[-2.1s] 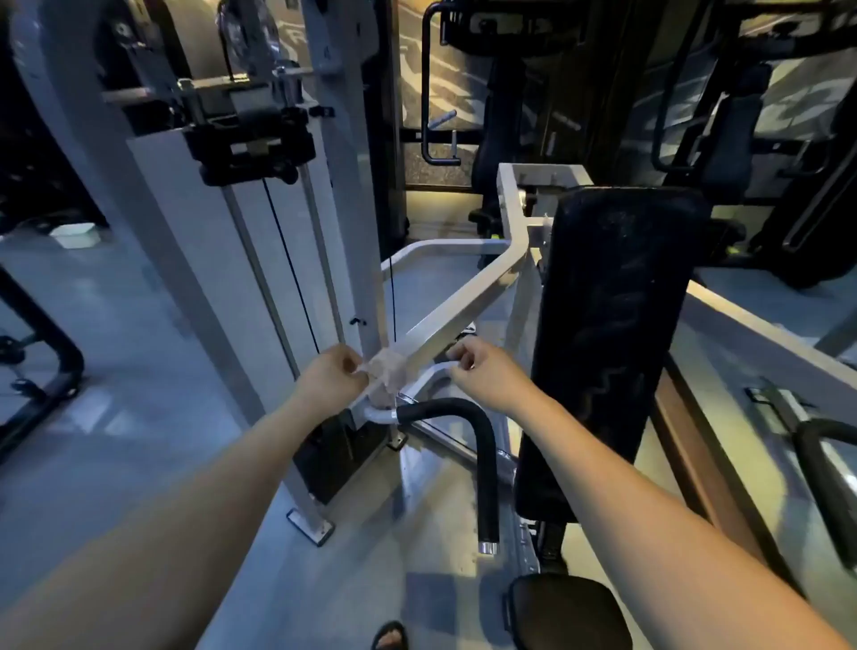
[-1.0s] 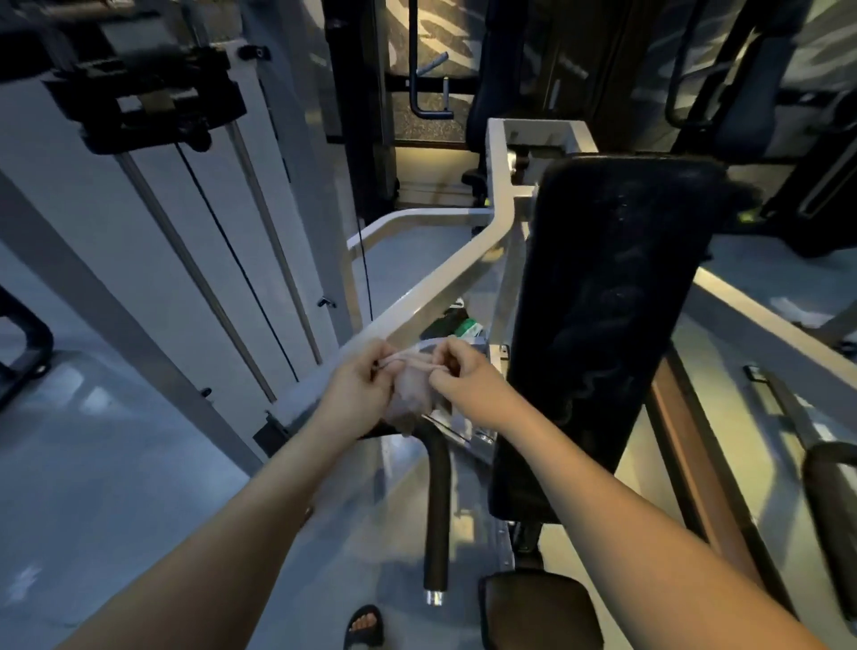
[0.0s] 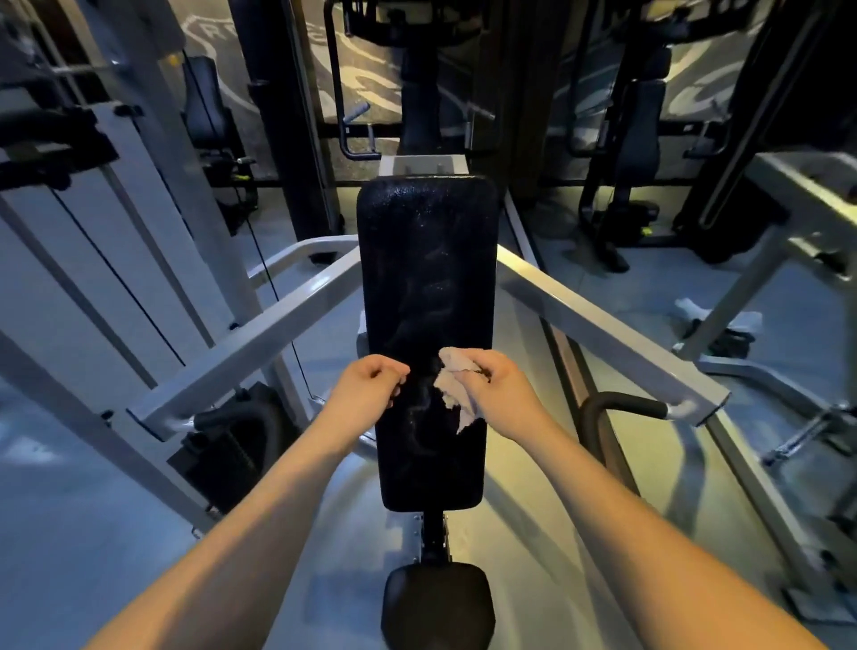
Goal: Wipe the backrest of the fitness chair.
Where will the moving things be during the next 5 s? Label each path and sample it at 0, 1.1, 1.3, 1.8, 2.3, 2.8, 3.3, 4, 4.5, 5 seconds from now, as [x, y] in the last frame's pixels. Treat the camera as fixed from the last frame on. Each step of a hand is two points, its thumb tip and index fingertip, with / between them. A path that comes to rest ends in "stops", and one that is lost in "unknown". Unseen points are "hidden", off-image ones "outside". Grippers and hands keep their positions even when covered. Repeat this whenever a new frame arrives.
small crumpled pale towel: [457, 385] [493, 177] [485, 191] [499, 196] [466, 170] [464, 166] [484, 174] [504, 217] [505, 238] [502, 197]
left hand: [394, 369]/[410, 375] [442, 214]/[425, 166] [440, 227]/[425, 169] [438, 225]/[426, 168] [436, 224]/[425, 168] [440, 223]/[424, 168] stops
right hand: [459, 364]/[444, 358] [505, 186]/[495, 173] [497, 204]/[490, 205] [510, 199]/[500, 190] [473, 170]/[465, 179] [476, 171]/[464, 178] [481, 162]/[484, 183] [502, 213]/[503, 215] [514, 234]/[512, 241] [511, 204]/[498, 201]

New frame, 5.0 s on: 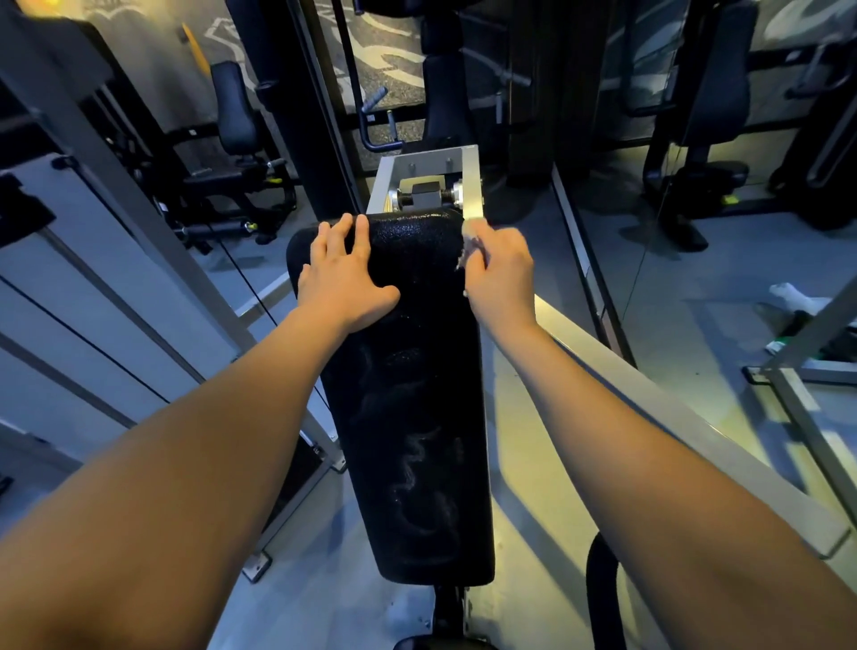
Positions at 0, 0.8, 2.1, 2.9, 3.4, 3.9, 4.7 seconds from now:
small crumpled pale towel: [470, 244] [432, 240] [403, 224] [369, 222] [347, 276] [338, 277] [317, 212]
left hand: [392, 286]/[358, 214] [385, 291]/[360, 215] [329, 280]/[308, 206] [320, 299]/[301, 222] [309, 302]/[299, 223] [310, 303]/[298, 223] [325, 301]/[300, 221]
right hand: [484, 253]/[465, 249] [448, 253]/[439, 255] [429, 257]/[408, 249] [396, 247]/[375, 237] [377, 293]/[361, 292] [365, 286]/[351, 283] [337, 213]/[322, 230]

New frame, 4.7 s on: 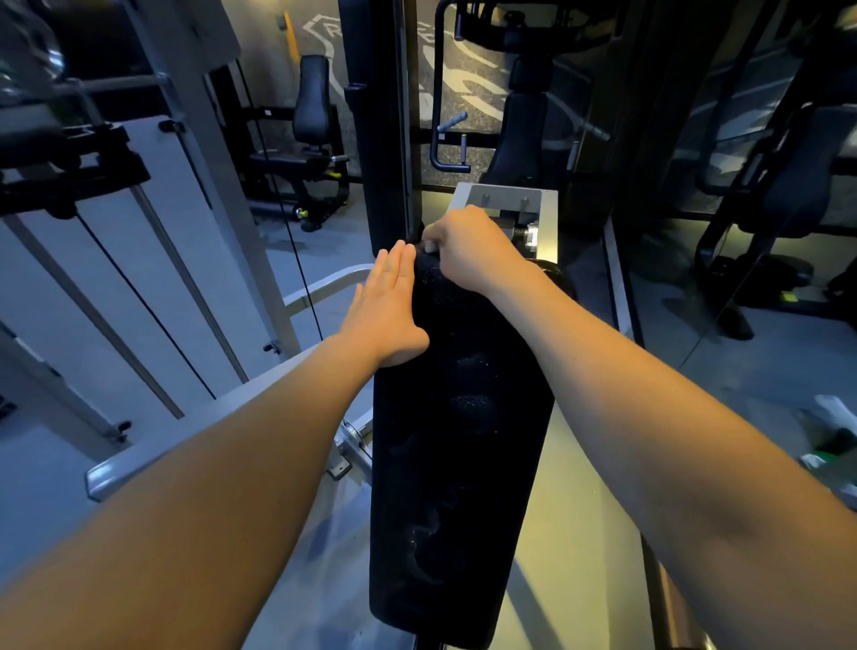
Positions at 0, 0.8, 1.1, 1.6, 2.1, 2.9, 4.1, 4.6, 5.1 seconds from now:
small crumpled pale towel: [430, 243] [450, 249] [461, 257] [375, 244] [400, 251] hidden [453, 247] [428, 246] [420, 335]
left hand: [412, 333]/[407, 246] [412, 323]/[400, 249] [383, 308]/[359, 279] [398, 316]/[390, 316] [396, 314]/[393, 303] [397, 311]/[385, 316] [398, 313]/[378, 328] stops
right hand: [451, 248]/[429, 261] [449, 264]/[441, 267] [467, 275]/[457, 254] [388, 260]/[387, 277] [409, 253]/[411, 272] [381, 246]/[383, 261] [460, 229]/[468, 241] [440, 257]/[435, 239] [429, 340]/[420, 328]

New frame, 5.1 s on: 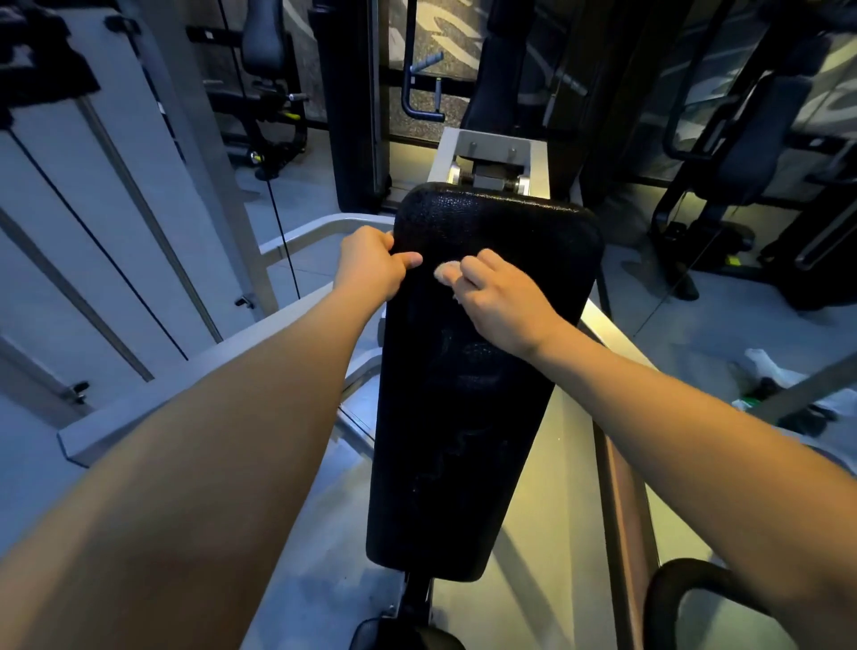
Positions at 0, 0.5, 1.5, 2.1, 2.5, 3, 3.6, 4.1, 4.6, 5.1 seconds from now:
small crumpled pale towel: [447, 277] [457, 246] [510, 262] [494, 290] [469, 296] [450, 252] [458, 196] [436, 194] [411, 204] [390, 261]
left hand: [418, 255]/[400, 268] [418, 254]/[402, 268] [417, 257]/[405, 271] [419, 253]/[409, 252] [416, 254]/[406, 249] [417, 256]/[410, 249] [419, 255]/[412, 247] [360, 278]/[364, 305] [351, 284]/[367, 275] [360, 314]/[394, 287]
right hand: [458, 283]/[446, 270] [474, 254]/[465, 248] [528, 274]/[516, 264] [507, 296]/[498, 289] [481, 301]/[474, 298] [461, 259]/[454, 257] [476, 201]/[466, 199] [457, 204]/[447, 200] [430, 215]/[422, 205] [406, 276]/[399, 267]

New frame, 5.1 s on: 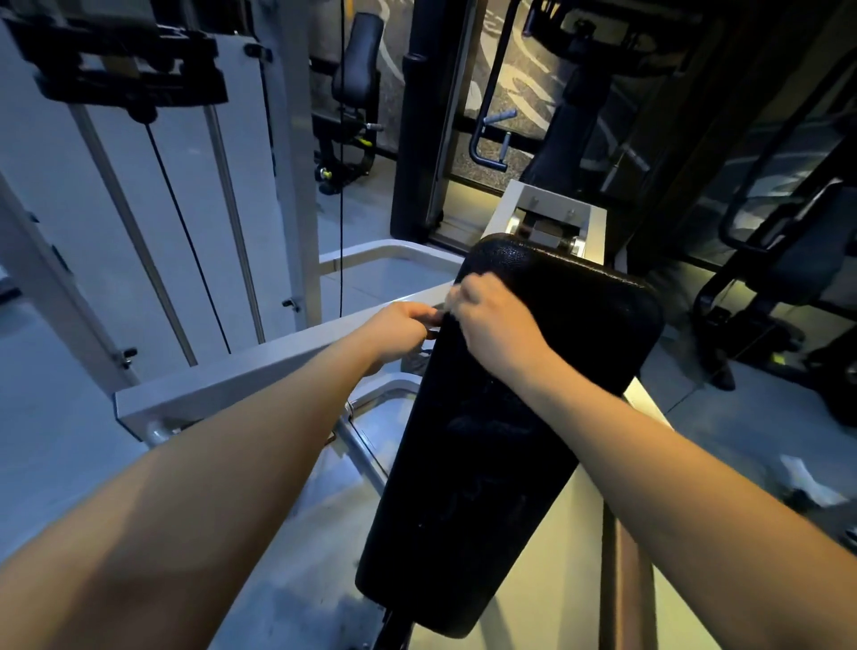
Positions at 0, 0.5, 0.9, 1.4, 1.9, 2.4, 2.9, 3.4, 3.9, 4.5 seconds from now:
small crumpled pale towel: [453, 299] [473, 282] [449, 282] [510, 231] [460, 259] [455, 279] [442, 320] [454, 318] [463, 278] [447, 310]
left hand: [414, 342]/[450, 323] [482, 293]/[475, 303] [438, 252]/[433, 266] [506, 242]/[514, 236] [457, 275]/[470, 259] [452, 298]/[459, 269] [434, 328]/[455, 286] [461, 310]/[461, 300] [472, 285]/[476, 282] [450, 294]/[465, 304]
right hand: [464, 316]/[460, 306] [491, 266]/[477, 295] [525, 270]/[518, 282] [546, 240]/[559, 255] stops

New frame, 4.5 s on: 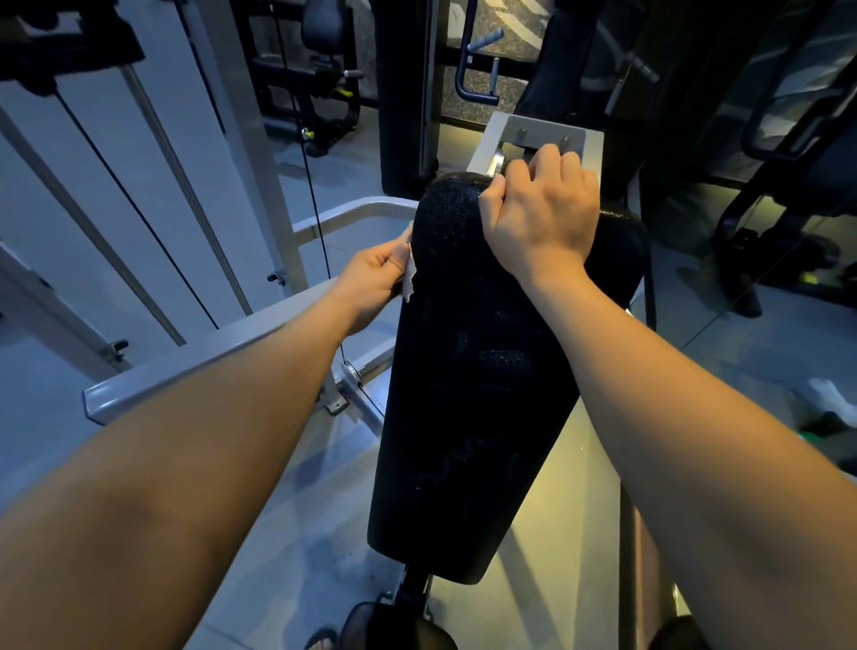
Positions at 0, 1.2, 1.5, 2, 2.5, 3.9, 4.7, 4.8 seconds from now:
small crumpled pale towel: [407, 268] [400, 340] [399, 329] [395, 336] [418, 305] [447, 290] [473, 194] [472, 237]
left hand: [407, 250]/[428, 259] [400, 312]/[403, 334] [395, 319]/[398, 343] [394, 327]/[399, 323] [409, 351]/[432, 312] [429, 303]/[456, 292] [450, 206]/[473, 186] [455, 255]/[471, 240]
right hand: [506, 171]/[529, 186] [505, 174]/[528, 188] [507, 174]/[527, 188] [507, 173]/[528, 189] [506, 174]/[528, 189] [531, 232]/[556, 181] [543, 242]/[569, 187] [544, 242]/[570, 187]

